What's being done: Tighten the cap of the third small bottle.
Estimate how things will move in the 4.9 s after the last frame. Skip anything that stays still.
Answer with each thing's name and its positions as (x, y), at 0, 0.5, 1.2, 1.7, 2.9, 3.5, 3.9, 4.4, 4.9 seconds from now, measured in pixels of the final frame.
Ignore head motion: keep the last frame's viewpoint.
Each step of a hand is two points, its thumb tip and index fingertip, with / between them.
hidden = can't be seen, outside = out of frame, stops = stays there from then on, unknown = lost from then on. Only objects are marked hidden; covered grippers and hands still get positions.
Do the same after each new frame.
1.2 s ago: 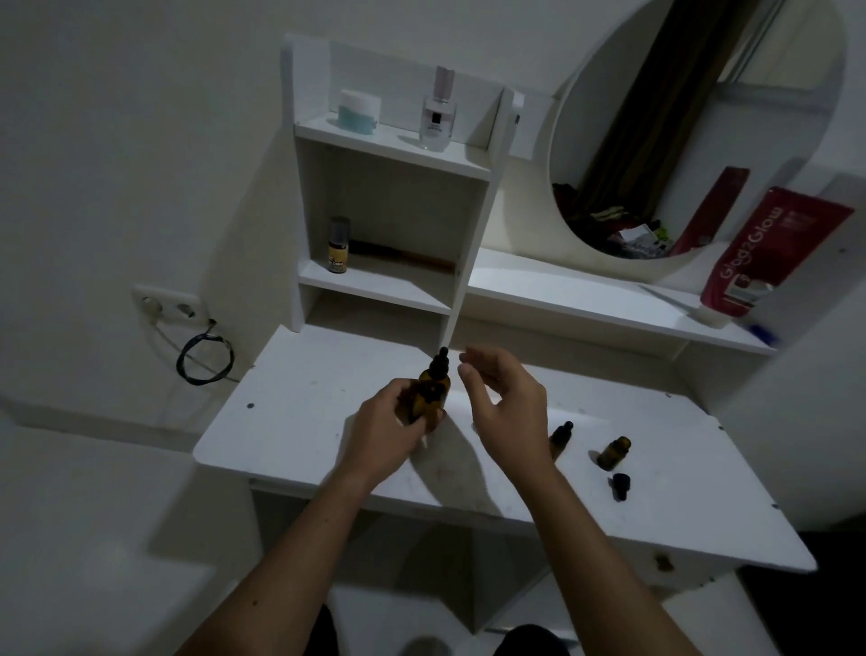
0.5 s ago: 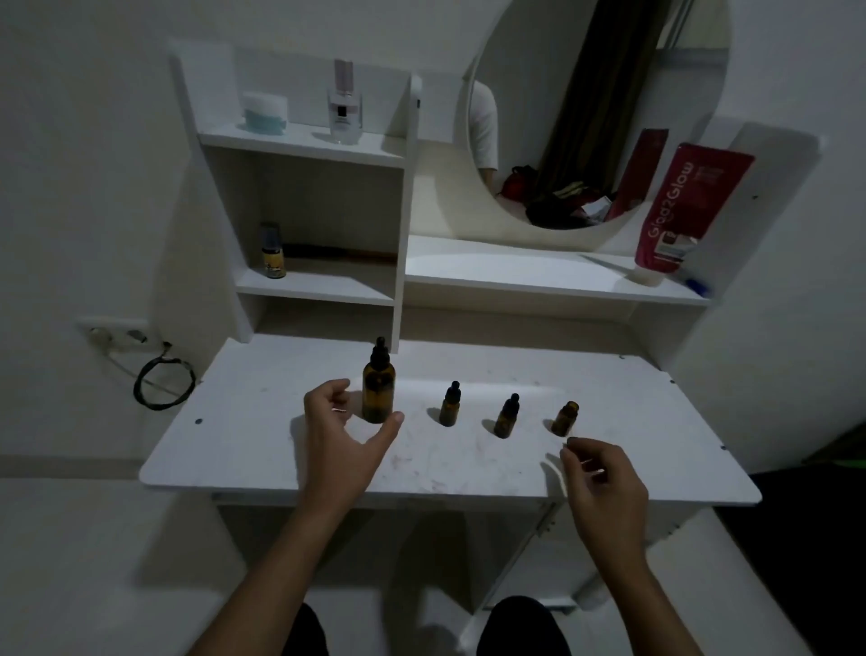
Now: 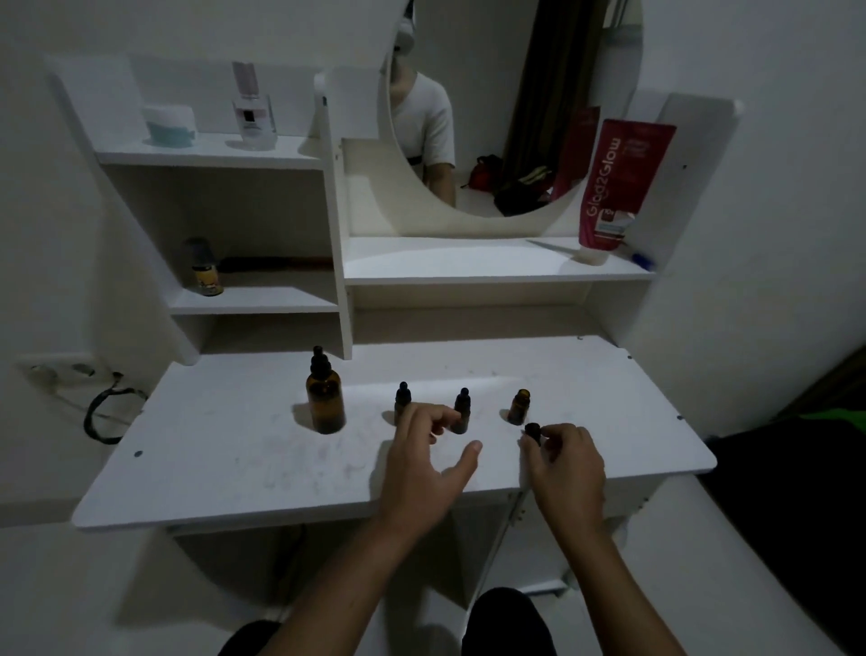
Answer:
small black bottle cap: (533, 433) (567, 415) (552, 389) (525, 396) stops
left hand: (480, 447)/(460, 417) (531, 414)/(514, 372) (521, 416)/(517, 399) (523, 415)/(523, 402) (523, 419)/(523, 402) (527, 417)/(523, 399) (527, 418)/(523, 401) (526, 420)/(523, 405) (513, 455)/(496, 413)
right hand: (527, 439)/(541, 435) (569, 424)/(570, 418) (558, 393)/(553, 379) (532, 391)/(523, 380) (518, 395)/(530, 390) (533, 398)/(522, 383) (531, 402)/(519, 392) (528, 403)/(528, 398) (521, 419)/(532, 391)

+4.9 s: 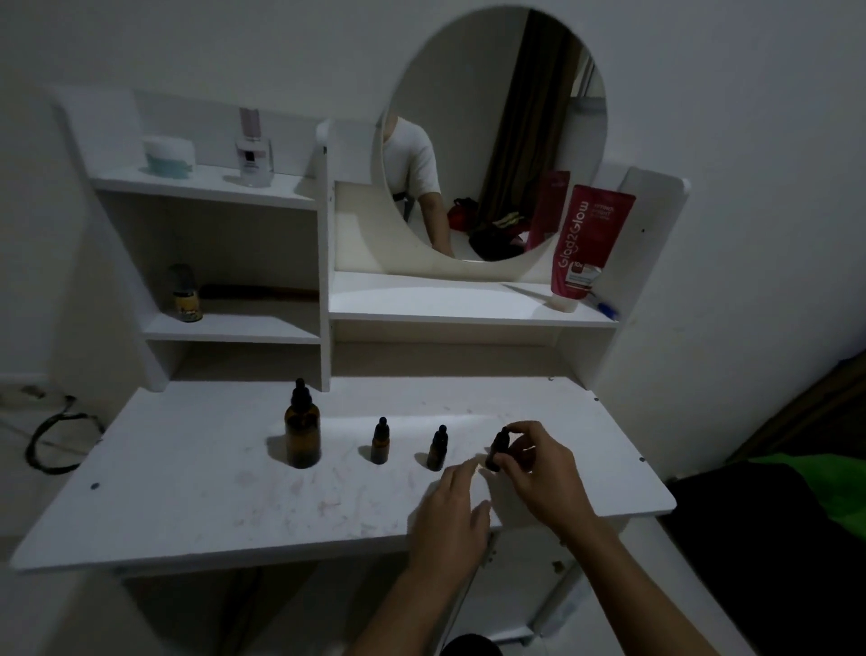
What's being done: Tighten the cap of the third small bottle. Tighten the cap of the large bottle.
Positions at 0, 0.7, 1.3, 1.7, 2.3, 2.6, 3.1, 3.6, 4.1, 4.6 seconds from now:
left hand: (489, 493)/(475, 450) (307, 472)/(282, 460) (299, 450)/(296, 423) (303, 452)/(297, 423) (301, 451)/(293, 423) (300, 456)/(295, 426) (303, 453)/(293, 424) (299, 453)/(289, 424) (304, 455)/(293, 427) (307, 456)/(292, 428)
right hand: (497, 457)/(509, 429) (373, 429)/(380, 404) (302, 400)/(304, 379) (299, 398)/(308, 383) (303, 400)/(305, 384) (303, 394)/(305, 376) (294, 397)/(309, 389) (299, 398)/(311, 397) (309, 410)/(308, 390) (325, 416)/(318, 404)

